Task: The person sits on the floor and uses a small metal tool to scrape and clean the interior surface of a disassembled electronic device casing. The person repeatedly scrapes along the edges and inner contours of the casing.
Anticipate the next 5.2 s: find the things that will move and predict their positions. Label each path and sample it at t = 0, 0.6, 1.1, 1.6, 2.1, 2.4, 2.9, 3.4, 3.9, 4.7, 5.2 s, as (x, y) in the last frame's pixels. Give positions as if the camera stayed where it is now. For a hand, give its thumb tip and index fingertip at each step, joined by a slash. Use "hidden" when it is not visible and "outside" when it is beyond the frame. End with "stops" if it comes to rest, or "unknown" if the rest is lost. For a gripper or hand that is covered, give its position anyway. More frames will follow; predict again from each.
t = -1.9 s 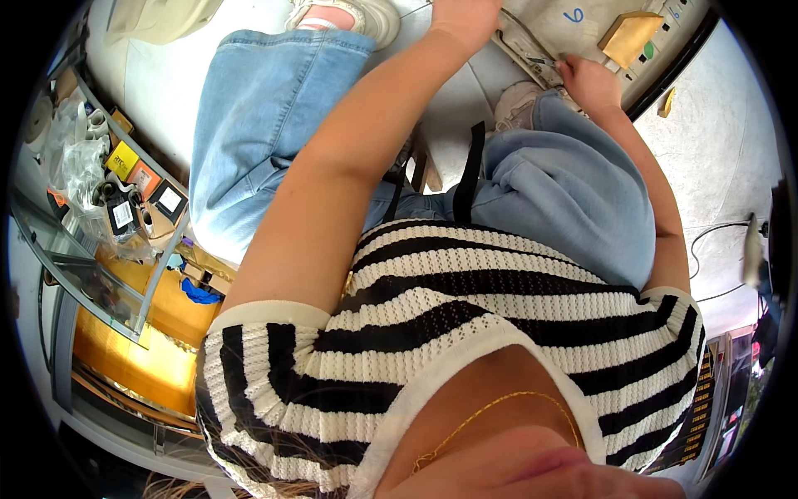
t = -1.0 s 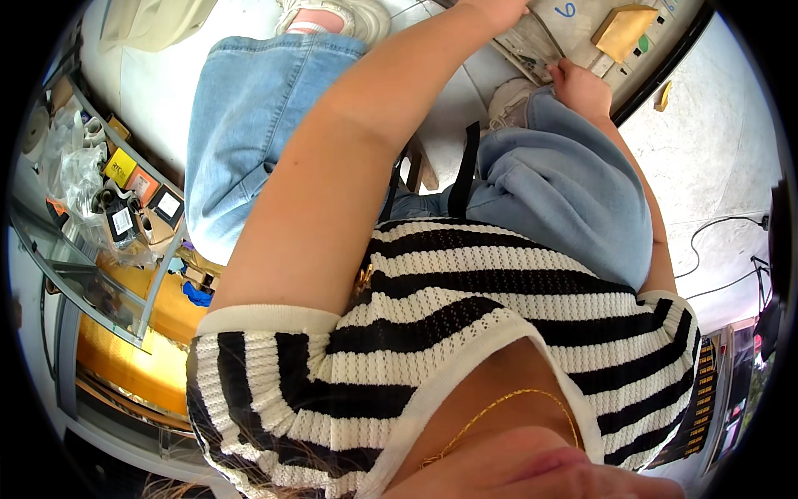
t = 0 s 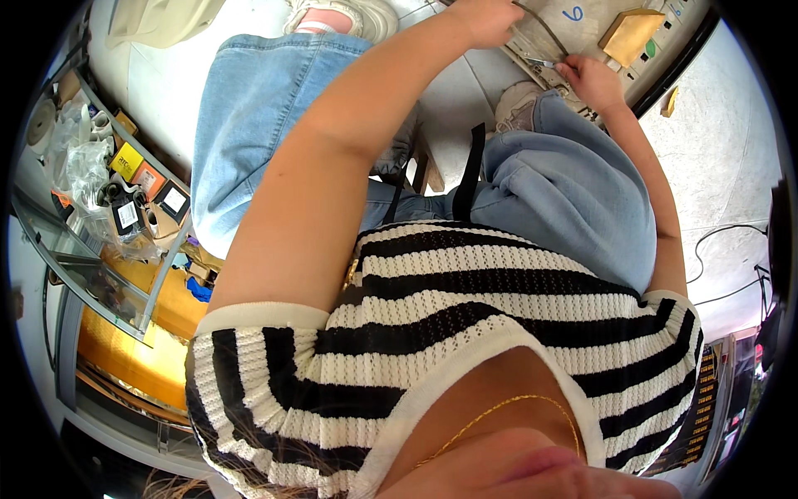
left hand: (508, 27)/(508, 22) (495, 39)/(496, 34) (478, 31)/(463, 50) (484, 21)/(482, 39) (483, 24)/(480, 39) (483, 23)/(482, 38) (484, 25)/(483, 40) (482, 25)/(480, 39) (483, 25)/(474, 38) (456, 4)/(447, 15) (458, 6)/(450, 16)

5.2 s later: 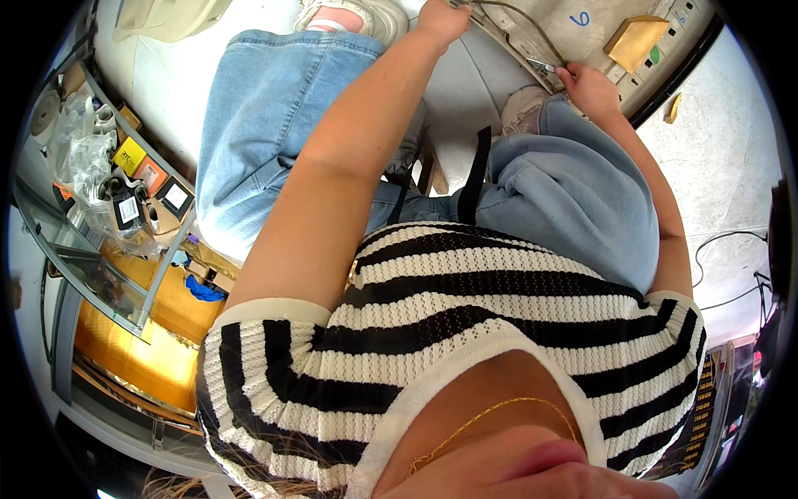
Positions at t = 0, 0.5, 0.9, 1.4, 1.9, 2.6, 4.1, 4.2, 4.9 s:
beige car door trim panel: (597, 36) (597, 35) (597, 35) (596, 29) (608, 16) (603, 9) (618, 8) (617, 8) (603, 40)
small silver utility knife: (547, 67) (552, 67) (553, 64) (549, 56) (546, 53) (541, 48) (554, 49) (553, 51) (558, 73)
left hand: (466, 9)/(458, 19) (467, 7)/(458, 17) (468, 9)/(459, 17) (463, 11)/(456, 13) (467, 10)/(459, 15) (469, 12)/(459, 16) (490, 16)/(480, 22) (490, 16)/(480, 21) (474, 9)/(466, 23)
right hand: (558, 70)/(568, 76) (563, 69)/(573, 75) (563, 67)/(574, 72) (561, 54)/(575, 57) (555, 47)/(570, 48) (556, 38)/(561, 39) (563, 40)/(575, 37) (564, 41)/(576, 38) (568, 79)/(579, 86)

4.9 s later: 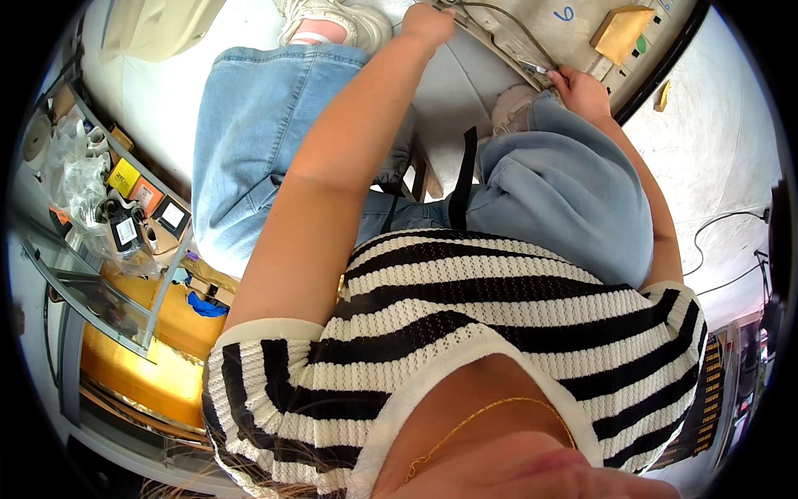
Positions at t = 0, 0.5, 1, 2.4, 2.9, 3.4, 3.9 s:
beige car door trim panel: (580, 32) (570, 38) (569, 37) outside stops
small silver utility knife: (539, 69) (526, 63) (545, 63) (607, 111) (629, 158) (710, 218) (712, 248)
left hand: (450, 11)/(443, 26) (436, 13)/(432, 28) (437, 9)/(433, 24) outside outside outside (504, 20)/(489, 28)
right hand: (549, 74)/(560, 80) (537, 62)/(549, 65) (558, 76)/(568, 78) (595, 113)/(598, 116) (631, 162)/(632, 165) (700, 211)/(698, 204) (710, 242)/(706, 235)

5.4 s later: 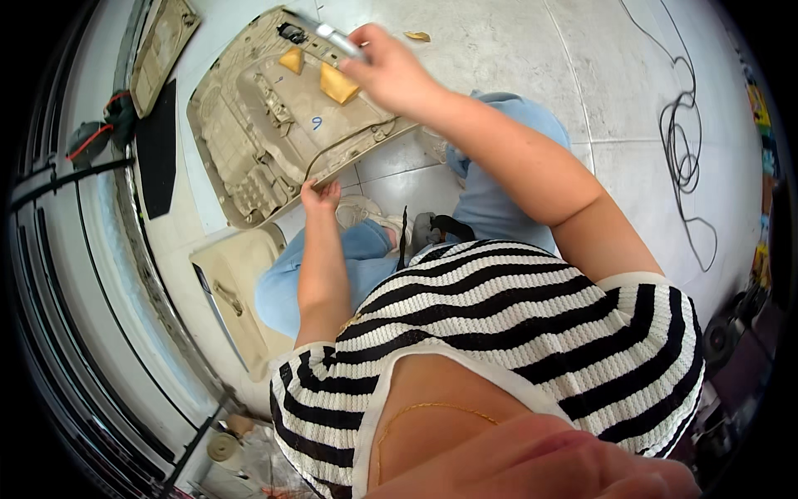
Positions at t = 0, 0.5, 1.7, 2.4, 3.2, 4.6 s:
beige car door trim panel: (287, 119) (314, 90) (341, 133) (323, 147) (323, 158) (304, 154)
small silver utility knife: (334, 37) (280, 97) (374, 99) (385, 122) (382, 94) (388, 130)
left hand: (312, 175)/(323, 173) (276, 186)/(291, 182) (311, 164)/(316, 166) (314, 180)/(315, 175) (320, 179)/(319, 173) (323, 181)/(321, 178)
right hand: (339, 62)/(350, 44) (318, 118)/(312, 101) (389, 91)/(391, 90) (391, 111)/(400, 108) (395, 103)/(398, 87) (390, 123)/(396, 108)

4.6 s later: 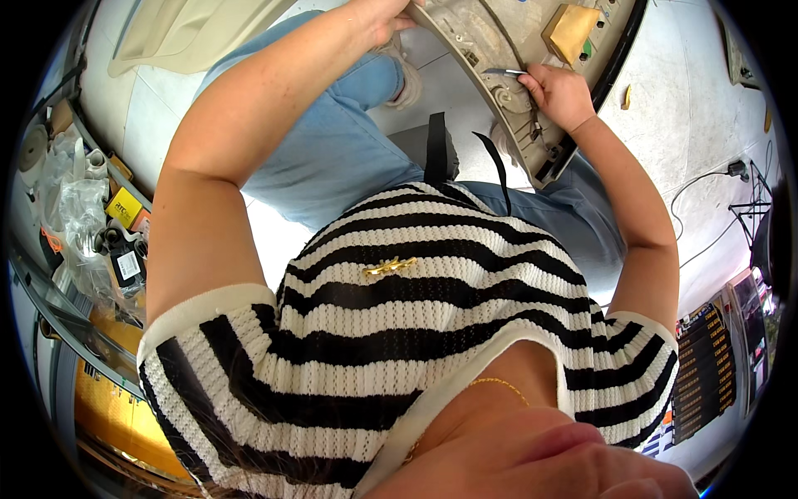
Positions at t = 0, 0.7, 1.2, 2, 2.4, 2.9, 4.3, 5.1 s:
right hand: (520, 77)/(536, 80) (524, 84)/(538, 89) (527, 81)/(544, 87) (526, 76)/(541, 78) (529, 66)/(544, 65) (530, 76)/(546, 73) (530, 74)/(545, 72) (527, 80)/(540, 79)

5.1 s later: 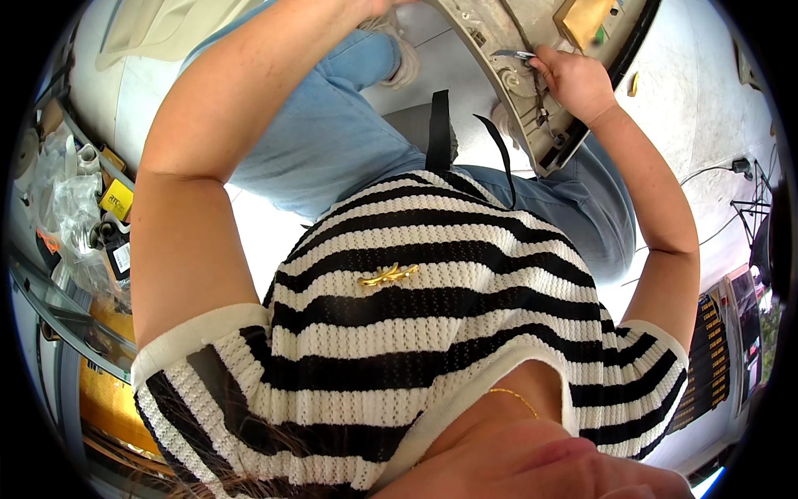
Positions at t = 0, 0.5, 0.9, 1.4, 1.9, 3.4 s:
small silver utility knife: (516, 54) (520, 57) (540, 70) (521, 66) (518, 65) (516, 60)
right hand: (532, 62)/(546, 60) (535, 68)/(550, 71) (551, 70)/(556, 75) (539, 67)/(551, 70) (538, 65)/(550, 67) (536, 53)/(553, 54)

